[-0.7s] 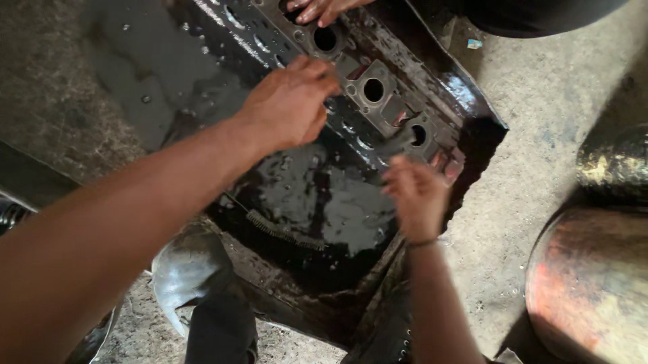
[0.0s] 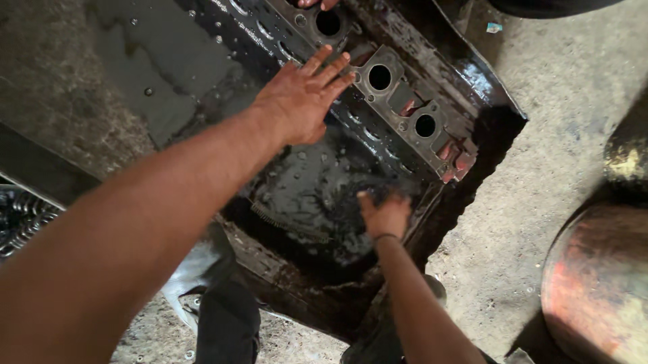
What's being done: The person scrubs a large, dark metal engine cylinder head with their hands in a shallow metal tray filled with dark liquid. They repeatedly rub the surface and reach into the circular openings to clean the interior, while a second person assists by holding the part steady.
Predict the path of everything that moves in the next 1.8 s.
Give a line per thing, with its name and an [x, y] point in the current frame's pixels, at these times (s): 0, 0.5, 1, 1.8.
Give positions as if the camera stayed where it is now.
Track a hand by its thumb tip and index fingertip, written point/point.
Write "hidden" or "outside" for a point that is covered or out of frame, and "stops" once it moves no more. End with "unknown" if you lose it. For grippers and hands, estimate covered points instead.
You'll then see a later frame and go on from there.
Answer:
small dark scrubbing pad: [381, 195] [366, 197] [402, 157] [404, 133]
right hand: [360, 195]/[388, 189] [348, 210]/[361, 194] [396, 163]/[395, 147] [394, 142]/[402, 140]

